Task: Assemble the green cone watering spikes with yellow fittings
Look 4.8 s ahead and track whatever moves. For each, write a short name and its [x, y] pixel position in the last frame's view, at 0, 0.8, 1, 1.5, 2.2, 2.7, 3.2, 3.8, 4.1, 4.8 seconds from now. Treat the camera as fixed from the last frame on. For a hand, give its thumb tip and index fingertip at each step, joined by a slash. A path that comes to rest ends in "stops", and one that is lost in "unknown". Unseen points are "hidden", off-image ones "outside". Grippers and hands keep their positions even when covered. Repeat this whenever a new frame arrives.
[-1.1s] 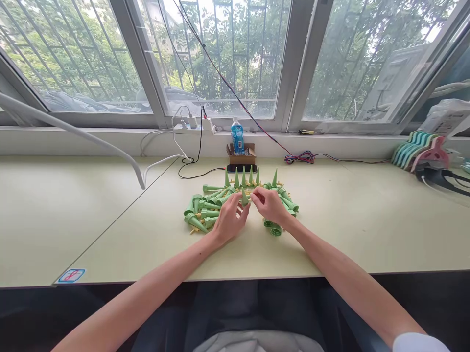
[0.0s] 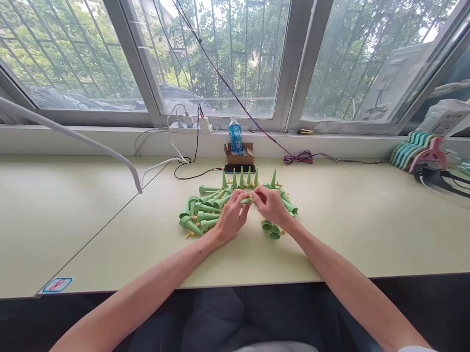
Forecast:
left hand: [250, 203]/[254, 198] [249, 202]/[253, 197] [249, 202]/[253, 197] [250, 202]/[253, 198] [248, 204]/[252, 195] [242, 190]/[245, 196] [247, 199]/[243, 198] [250, 204]/[246, 208] stops

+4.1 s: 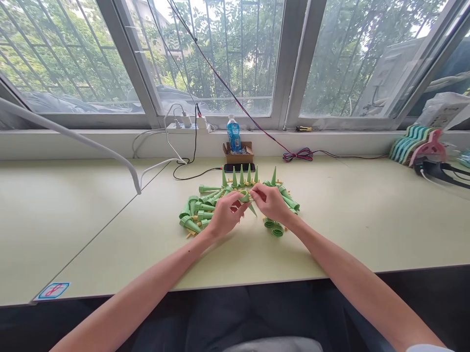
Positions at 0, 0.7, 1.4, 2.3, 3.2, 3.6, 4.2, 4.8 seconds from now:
left hand: [251, 203]/[247, 208] [251, 204]/[245, 209] [248, 204]/[246, 207] [238, 185]/[246, 208] [254, 205]/[250, 205] [251, 204]/[250, 202] [236, 187]/[246, 193] [246, 191]/[247, 200]

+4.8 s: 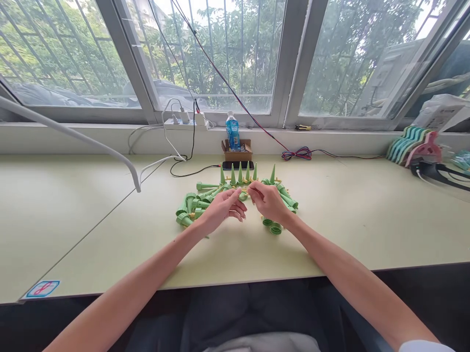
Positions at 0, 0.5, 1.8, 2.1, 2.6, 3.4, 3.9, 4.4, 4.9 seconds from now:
left hand: [243, 189]/[245, 198] [247, 195]/[243, 195] [250, 204]/[241, 208] [249, 204]/[239, 208] [250, 204]/[243, 203] [233, 182]/[233, 195] [237, 184]/[243, 214] [239, 185]/[247, 210] [242, 188]/[248, 206]

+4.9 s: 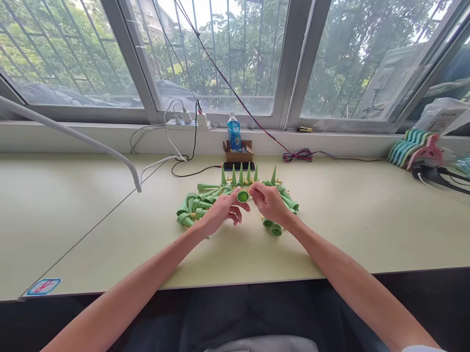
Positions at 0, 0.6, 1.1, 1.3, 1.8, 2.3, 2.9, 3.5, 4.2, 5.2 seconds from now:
left hand: [243, 188]/[248, 207] [244, 189]/[247, 206] [245, 190]/[246, 208] [246, 191]/[246, 208] [251, 203]/[245, 207] [251, 204]/[247, 204] [249, 202]/[248, 201] [247, 204]/[247, 195] [245, 192]/[243, 198] [250, 206]/[246, 207]

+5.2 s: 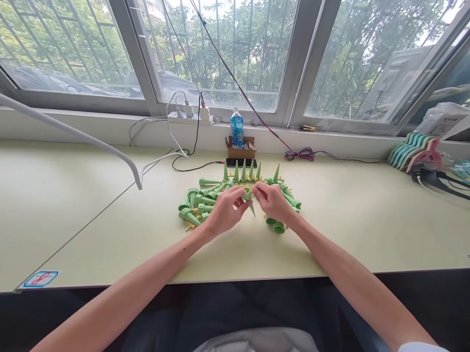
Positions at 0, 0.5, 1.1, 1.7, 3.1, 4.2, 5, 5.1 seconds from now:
left hand: [253, 203]/[248, 204] [252, 201]/[251, 197] [248, 189]/[244, 182] [248, 186]/[251, 205] [255, 202]/[246, 205] [242, 183]/[245, 201] [249, 192]/[248, 199] [249, 193]/[248, 200]

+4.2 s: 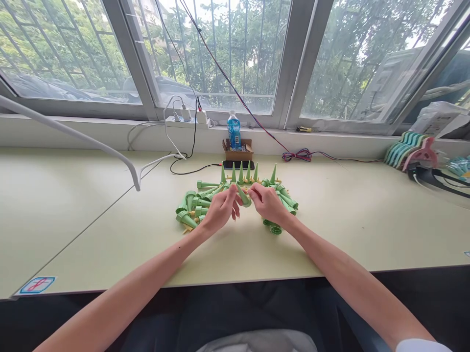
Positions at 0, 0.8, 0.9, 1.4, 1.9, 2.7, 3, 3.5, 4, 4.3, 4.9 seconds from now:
left hand: [238, 185]/[242, 203] [246, 194]/[246, 201] [246, 195]/[245, 202] [246, 192]/[242, 199] [248, 196]/[239, 196] [249, 200]/[240, 202] [249, 200]/[241, 202] [250, 199]/[240, 190] [236, 181]/[234, 212] [239, 184]/[247, 214] [241, 186]/[249, 210]

